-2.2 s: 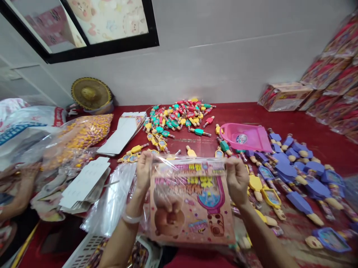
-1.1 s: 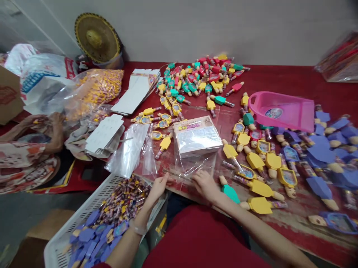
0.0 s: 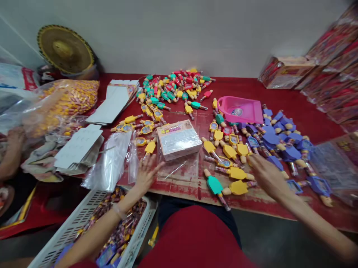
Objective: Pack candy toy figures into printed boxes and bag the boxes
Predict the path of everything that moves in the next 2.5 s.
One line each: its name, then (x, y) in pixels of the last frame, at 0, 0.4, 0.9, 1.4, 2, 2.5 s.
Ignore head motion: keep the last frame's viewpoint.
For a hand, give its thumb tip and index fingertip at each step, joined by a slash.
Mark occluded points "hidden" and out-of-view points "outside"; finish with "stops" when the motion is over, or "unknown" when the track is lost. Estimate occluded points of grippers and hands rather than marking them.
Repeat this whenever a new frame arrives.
filled printed candy box: (178, 139) (178, 139) (178, 144) (176, 148) (180, 149) (180, 149)
clear plastic bag: (178, 149) (178, 149) (178, 152) (174, 155) (180, 161) (178, 163)
left hand: (153, 170)/(160, 163) (156, 175)/(162, 172) (149, 166)/(152, 168) (145, 162)/(147, 166) (152, 189)/(157, 183) (148, 180)/(153, 176)

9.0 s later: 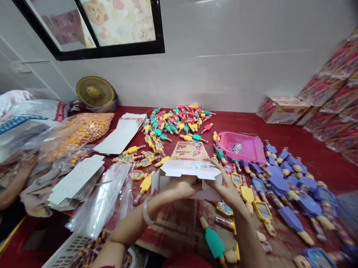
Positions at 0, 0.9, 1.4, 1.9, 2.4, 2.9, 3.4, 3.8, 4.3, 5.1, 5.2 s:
printed folding box with tall lid: (189, 165) (192, 159) (194, 160) (191, 162) (191, 161) (171, 135) (182, 148) (185, 147) (185, 147) (178, 140) (178, 140)
brown and white cardboard insert: hidden hidden hidden hidden (77, 177) (77, 177) (77, 177) (75, 179) (102, 169) (174, 187) (173, 188)
left hand: (202, 184)/(205, 180) (181, 162)/(172, 149) (167, 158)/(171, 152) (174, 178)/(170, 153) (172, 163)/(162, 151) (190, 186)/(189, 177) (162, 176)/(165, 172) (92, 180)/(89, 181) (93, 173)/(96, 174) (171, 184)/(174, 190) (170, 184)/(173, 195)
right hand: (208, 181)/(210, 164) (216, 167)/(216, 157) (213, 169)/(217, 158) (208, 176)/(212, 160) (208, 169)/(213, 160) (208, 175)/(209, 172) (183, 183)/(182, 180) (182, 188)/(183, 179) (181, 186)/(182, 180) (176, 178)/(175, 175) (175, 179)/(176, 176)

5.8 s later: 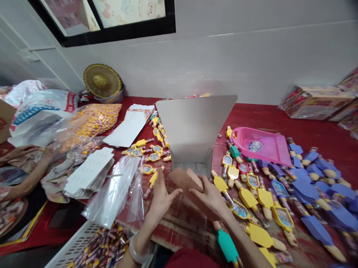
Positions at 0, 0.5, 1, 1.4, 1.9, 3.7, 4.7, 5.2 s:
printed folding box with tall lid: (193, 138) (193, 138) (193, 138) (193, 138) (193, 138) (199, 147) (202, 147) (201, 144)
brown and white cardboard insert: (185, 183) (189, 185) (192, 169) (191, 171) (195, 169) (201, 176) stops
yellow candy toy figure: (220, 184) hidden hidden hidden hidden (190, 166) (186, 165) (185, 165)
left hand: (185, 190)/(177, 179) (174, 181)/(175, 180) (178, 170)/(177, 168) (171, 165)/(169, 171) (190, 166)/(191, 163) (190, 181)/(195, 185) (184, 159)/(183, 161) (186, 159)/(185, 155)
right hand: (191, 189)/(194, 179) (215, 176)/(214, 172) (216, 164)/(211, 162) (209, 164)/(214, 162) (206, 159)/(204, 160) (188, 163)/(192, 163) (188, 168)/(181, 159) (244, 213)/(250, 213)

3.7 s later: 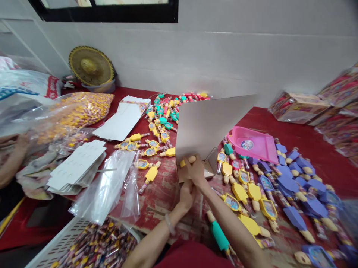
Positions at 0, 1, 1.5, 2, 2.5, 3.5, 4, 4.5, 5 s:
printed folding box with tall lid: (201, 141) (204, 142) (203, 138) (201, 138) (202, 136) (203, 132) (202, 132) (201, 135) (203, 136)
yellow candy toy figure: (239, 192) (239, 192) (241, 191) (197, 173) (184, 164) (185, 165) (185, 165) hidden hidden
yellow candy toy figure: (249, 226) (249, 226) (249, 226) (249, 226) (249, 226) (249, 226) (248, 220) (201, 190) (187, 179)
left hand: (187, 176)/(192, 180) (182, 154)/(180, 156) (184, 154)/(183, 150) stops
right hand: (185, 159)/(189, 159) (186, 163)/(179, 154) (236, 205)/(241, 205) (209, 179)/(199, 174) (189, 177)/(185, 178) (184, 170)/(179, 166) (244, 227)/(240, 212) (203, 197)/(199, 186) (193, 185)/(191, 184)

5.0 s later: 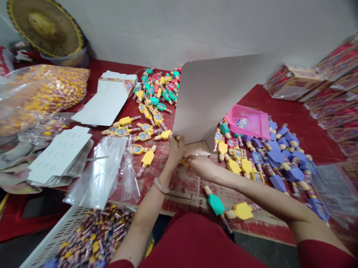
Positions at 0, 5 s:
printed folding box with tall lid: (202, 115) (185, 125)
green candy toy figure: (215, 205) (186, 162)
left hand: (181, 137)/(177, 135) (173, 144)/(163, 136)
right hand: (191, 166)/(189, 166) (184, 164)/(182, 162)

